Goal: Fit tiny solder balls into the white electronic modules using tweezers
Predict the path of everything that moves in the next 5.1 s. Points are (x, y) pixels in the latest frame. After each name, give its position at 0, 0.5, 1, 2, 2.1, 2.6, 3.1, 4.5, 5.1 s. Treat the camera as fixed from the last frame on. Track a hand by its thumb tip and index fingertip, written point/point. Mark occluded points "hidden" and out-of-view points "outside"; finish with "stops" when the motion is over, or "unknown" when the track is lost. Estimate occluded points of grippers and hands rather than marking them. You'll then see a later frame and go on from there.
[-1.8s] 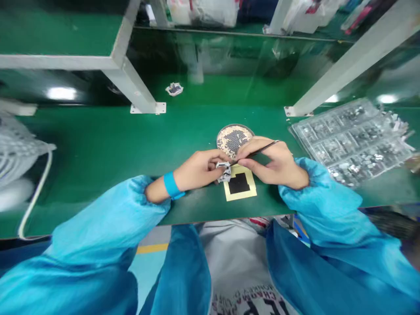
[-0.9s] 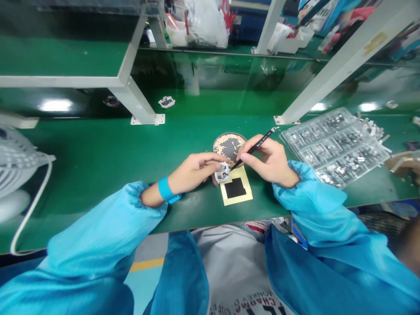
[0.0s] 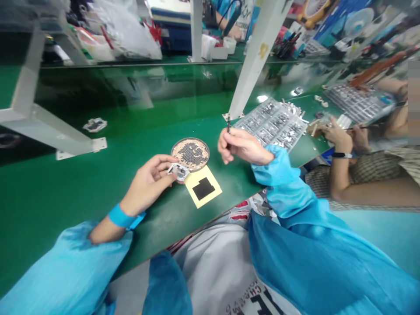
black tweezers: (228, 131) (278, 148) (251, 136) (188, 150) (188, 150) (187, 151) (188, 151) (185, 150) (188, 146)
white electronic module: (178, 172) (182, 177) (178, 171) (171, 162) (171, 162) (171, 162) (171, 163) (174, 161) (175, 159)
small silver and black component: hidden (273, 151) (242, 141) (177, 157) (177, 157) (176, 159) (176, 160) hidden hidden
left hand: (184, 173)/(179, 162) (189, 170)/(187, 170) (175, 166)/(182, 161) (181, 171)/(174, 152) (182, 171)/(174, 152) (181, 171)/(174, 152) (181, 171)/(174, 151) (181, 165)/(180, 156) (179, 164)/(180, 153)
right hand: (225, 131)/(225, 145) (270, 158)/(275, 154) (242, 146)/(242, 139) (177, 161)/(187, 166) (176, 162)/(186, 165) (177, 161)/(187, 168) (177, 161)/(186, 166) (167, 164)/(182, 162) (174, 160)/(178, 148)

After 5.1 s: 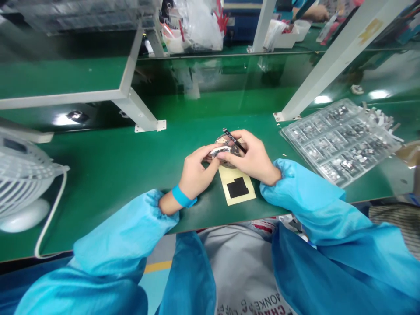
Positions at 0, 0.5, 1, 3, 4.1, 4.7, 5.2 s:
black tweezers: (235, 142) (232, 157) (245, 138) (248, 138) (243, 138) (242, 139) (242, 141)
white electronic module: (220, 151) (215, 154) (200, 141) (146, 87) (146, 87) (146, 87) hidden
left hand: (222, 157)/(224, 146) (216, 160)/(221, 148) (200, 141)/(199, 131) (197, 136)/(194, 124) (197, 133)/(197, 142) stops
right hand: (219, 153)/(224, 142) (223, 159)/(219, 156) (237, 141)/(237, 140) (240, 145)/(241, 140) (237, 142)/(235, 141) stops

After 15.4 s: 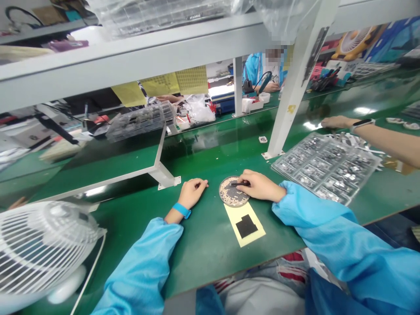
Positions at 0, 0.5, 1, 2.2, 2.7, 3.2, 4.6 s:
black tweezers: (242, 183) (242, 184) (242, 184) (239, 184) (243, 179) (251, 163) (242, 196)
white electronic module: (262, 139) (262, 139) (262, 139) (262, 139) (270, 142) (257, 145) (226, 210)
left hand: (207, 182)/(207, 188) (207, 181)/(207, 188) (207, 181)/(207, 188) (218, 181)/(217, 182) (255, 147)/(255, 142) (237, 148)/(235, 145) (236, 214)/(234, 207)
right hand: (238, 188)/(237, 185) (238, 188)/(237, 185) (238, 188)/(238, 185) (239, 188)/(239, 185) (240, 186)/(238, 182) (248, 166)/(247, 166) (239, 207)/(240, 203)

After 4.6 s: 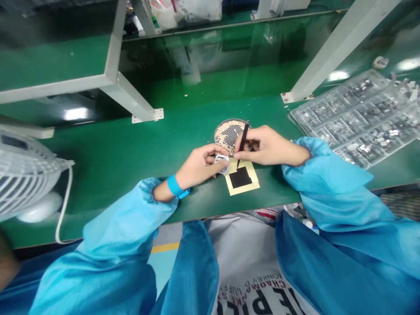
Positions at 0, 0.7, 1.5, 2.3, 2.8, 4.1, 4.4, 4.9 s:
black tweezers: (242, 144) (251, 135) (255, 147) (252, 142) (252, 139) (394, 135) (387, 142) (236, 121)
white electronic module: (222, 163) (221, 165) (222, 164) (222, 163) (221, 160) (220, 157) (224, 161) (211, 152)
small silver and black component: hidden hidden hidden hidden hidden hidden (366, 154) (219, 132)
left hand: (230, 164)/(228, 156) (229, 164)/(226, 158) (226, 161)/(225, 153) (224, 164)/(227, 153) (226, 162)/(227, 151) (231, 160)/(227, 147) (236, 162)/(232, 153) (222, 145)/(220, 143)
right hand: (235, 157)/(237, 152) (236, 155)/(242, 148) (235, 160)/(233, 156) (234, 157)/(235, 152) (233, 155)/(236, 150) (366, 139)/(363, 138) (360, 148)/(371, 145) (222, 136)/(222, 126)

